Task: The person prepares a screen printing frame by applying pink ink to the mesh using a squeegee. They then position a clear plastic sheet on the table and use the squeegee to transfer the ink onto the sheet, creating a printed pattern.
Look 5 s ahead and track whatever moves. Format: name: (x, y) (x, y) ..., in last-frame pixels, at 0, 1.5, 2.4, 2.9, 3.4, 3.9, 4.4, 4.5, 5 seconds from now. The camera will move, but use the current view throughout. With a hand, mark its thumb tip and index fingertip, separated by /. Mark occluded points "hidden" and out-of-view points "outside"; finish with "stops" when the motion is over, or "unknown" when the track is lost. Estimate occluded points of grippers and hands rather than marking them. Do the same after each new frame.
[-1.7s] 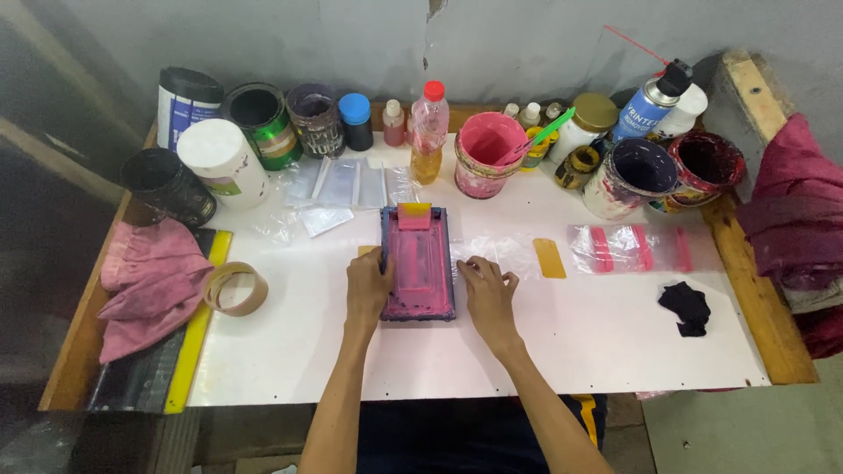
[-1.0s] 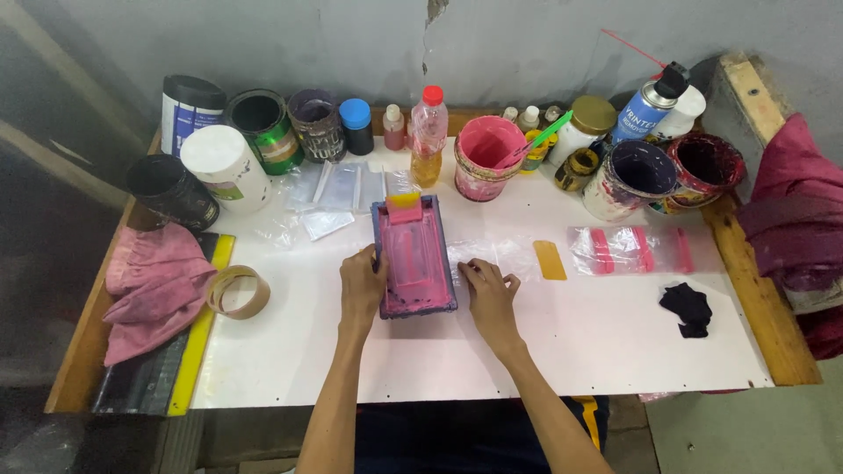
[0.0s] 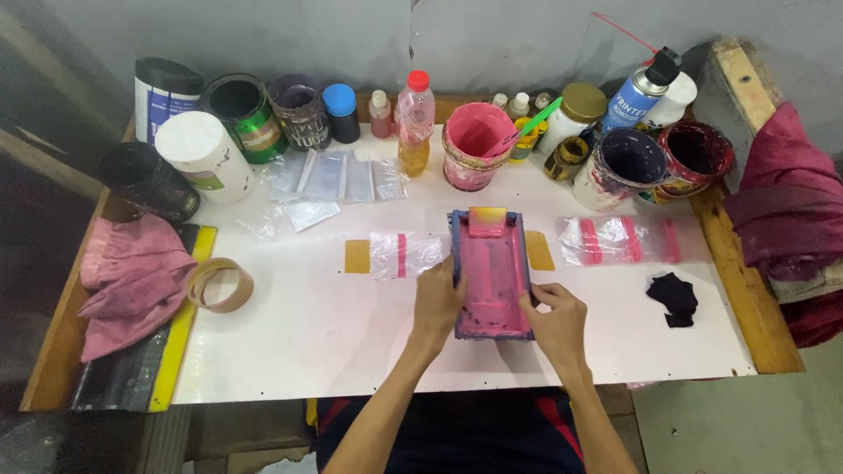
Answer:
blue screen printing frame with pink ink: (491, 275) (453, 258) stops
left hand: (467, 270)/(463, 267) (377, 256)/(376, 240) (377, 258)/(374, 241) (377, 258)/(374, 240) (378, 257)/(374, 241) (378, 255)/(373, 239) (373, 256)/(371, 240) (373, 256)/(370, 239) (419, 260)/(415, 250)
right hand: (524, 294)/(524, 284) (482, 271)/(486, 265) stops

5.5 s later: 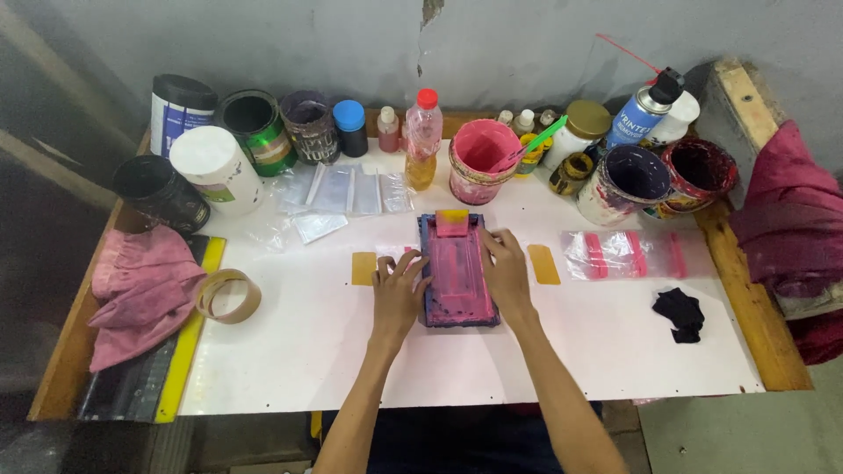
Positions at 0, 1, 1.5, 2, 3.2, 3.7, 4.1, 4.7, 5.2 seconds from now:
small yellow squeegee: (452, 222) (448, 239) (450, 228) (450, 243) (452, 228) (449, 230) (451, 231) (449, 235) (454, 283)
right hand: (484, 245)/(477, 230) (460, 238)/(453, 242) (461, 225)/(455, 226) (459, 242)/(455, 243) (459, 232)/(450, 229) (459, 230)/(451, 232) (464, 228)/(453, 231) (458, 232)/(453, 234) (472, 284)/(456, 280)

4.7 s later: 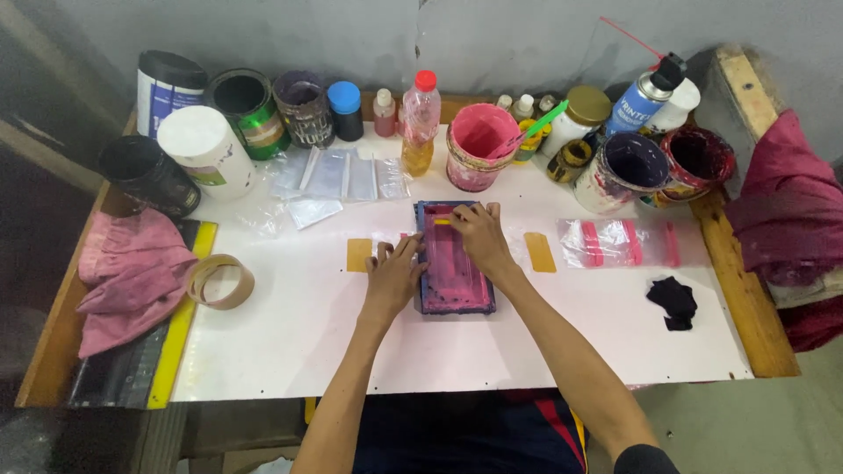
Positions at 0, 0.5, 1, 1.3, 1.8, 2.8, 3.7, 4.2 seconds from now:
small yellow squeegee: (447, 222) (452, 270) (453, 286) (455, 247) (447, 211) (506, 209) stops
left hand: (423, 266)/(422, 250) (424, 265)/(421, 252) (424, 265)/(421, 254) (424, 265)/(422, 252) (424, 267)/(421, 254) (357, 267)/(376, 250) (354, 273)/(379, 259) (354, 273)/(379, 259)
right hand: (456, 219)/(450, 221) (469, 271)/(453, 268) (477, 290)/(456, 284) (474, 249)/(460, 250) (458, 205)/(452, 211) (492, 278)/(496, 275) (487, 281)/(488, 279) (493, 278)/(495, 274)

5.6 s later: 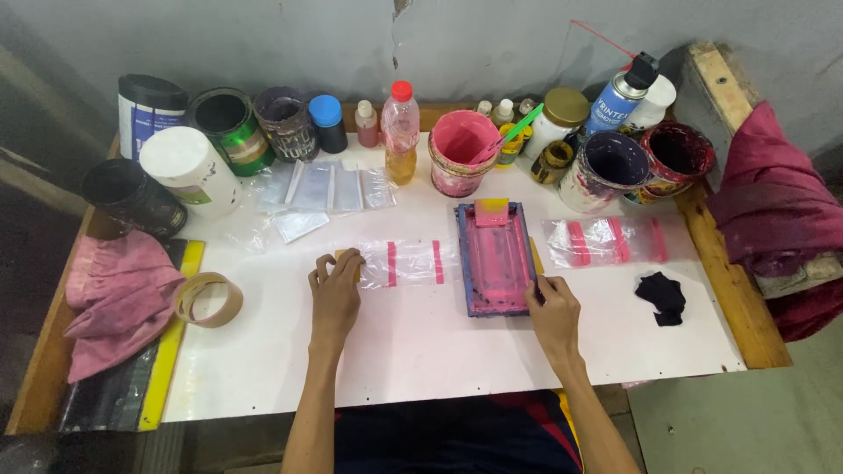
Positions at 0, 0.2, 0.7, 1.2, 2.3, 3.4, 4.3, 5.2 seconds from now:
left hand: (342, 282)/(363, 268) (343, 283)/(363, 267) (344, 282)/(363, 268) (395, 268)/(407, 254) (463, 285)/(459, 274) (460, 281)/(458, 272) stops
right hand: (532, 282)/(535, 278) (525, 280)/(528, 275) (519, 281)/(522, 275) (521, 275)/(528, 270) (519, 278)/(521, 267) (518, 275)/(524, 266) (488, 213)/(480, 207) (490, 212)/(478, 216)

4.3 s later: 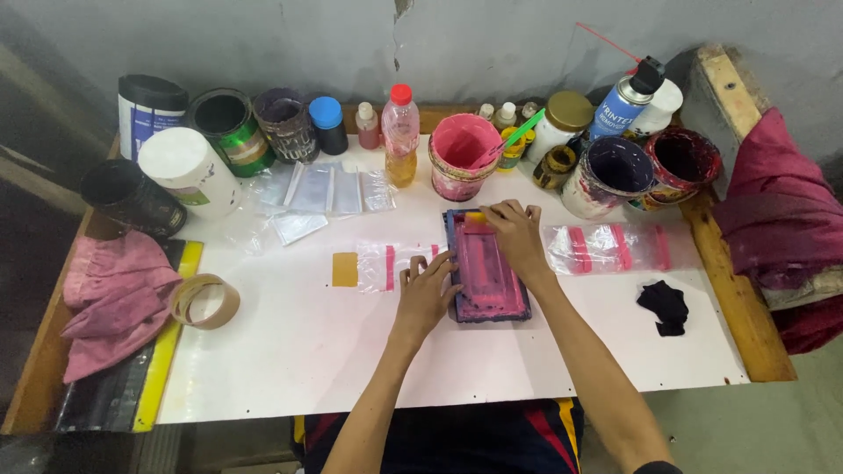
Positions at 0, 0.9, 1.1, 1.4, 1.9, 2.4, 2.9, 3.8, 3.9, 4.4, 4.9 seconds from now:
small yellow squeegee: (478, 220) (475, 223) (474, 224) (476, 237) (483, 295) (487, 298) (490, 227) (477, 230) (478, 229) (473, 223) (477, 255)
right hand: (488, 219)/(481, 212) (491, 218)/(478, 221) (489, 223)/(477, 222) (490, 235)/(477, 235) (504, 298)/(488, 296) (513, 301)/(489, 296) (500, 228)/(487, 224) (496, 229)/(479, 225) (497, 230)/(481, 227) (488, 220)/(476, 221) (495, 255)/(482, 251)

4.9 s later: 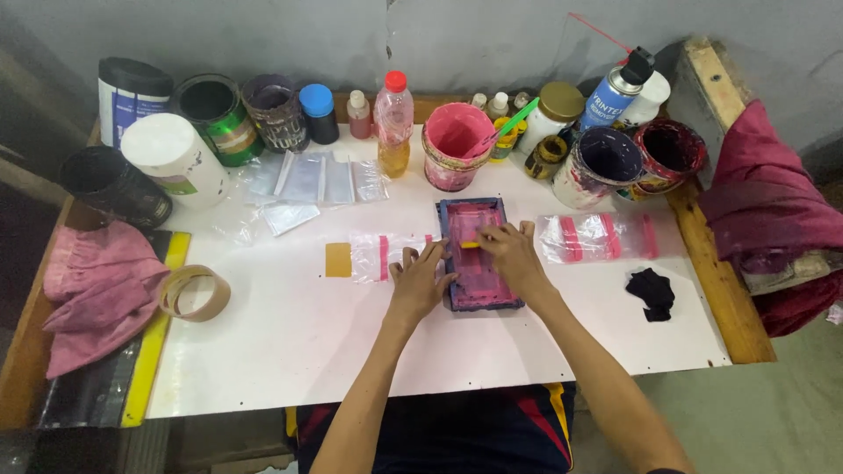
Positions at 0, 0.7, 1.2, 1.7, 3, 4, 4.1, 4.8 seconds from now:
blue screen printing frame with pink ink: (478, 254) (477, 253) (479, 255) (482, 255) (479, 255) (512, 240) (532, 236) (514, 252)
small yellow squeegee: (473, 245) (483, 294) (486, 245) (475, 210) (517, 205) stops
left hand: (453, 279)/(448, 262) (455, 278)/(447, 262) (454, 279)/(448, 261) (455, 280)/(449, 264) (344, 275)/(357, 254) (342, 272)/(356, 256) (341, 272)/(356, 256) (393, 268)/(402, 250)
right hand: (490, 245)/(477, 242) (506, 298)/(488, 290) (506, 246)/(490, 247) (482, 202)/(478, 206) (514, 278)/(517, 271) (544, 269)/(547, 264) (562, 268)/(565, 262) (546, 285)/(549, 279)

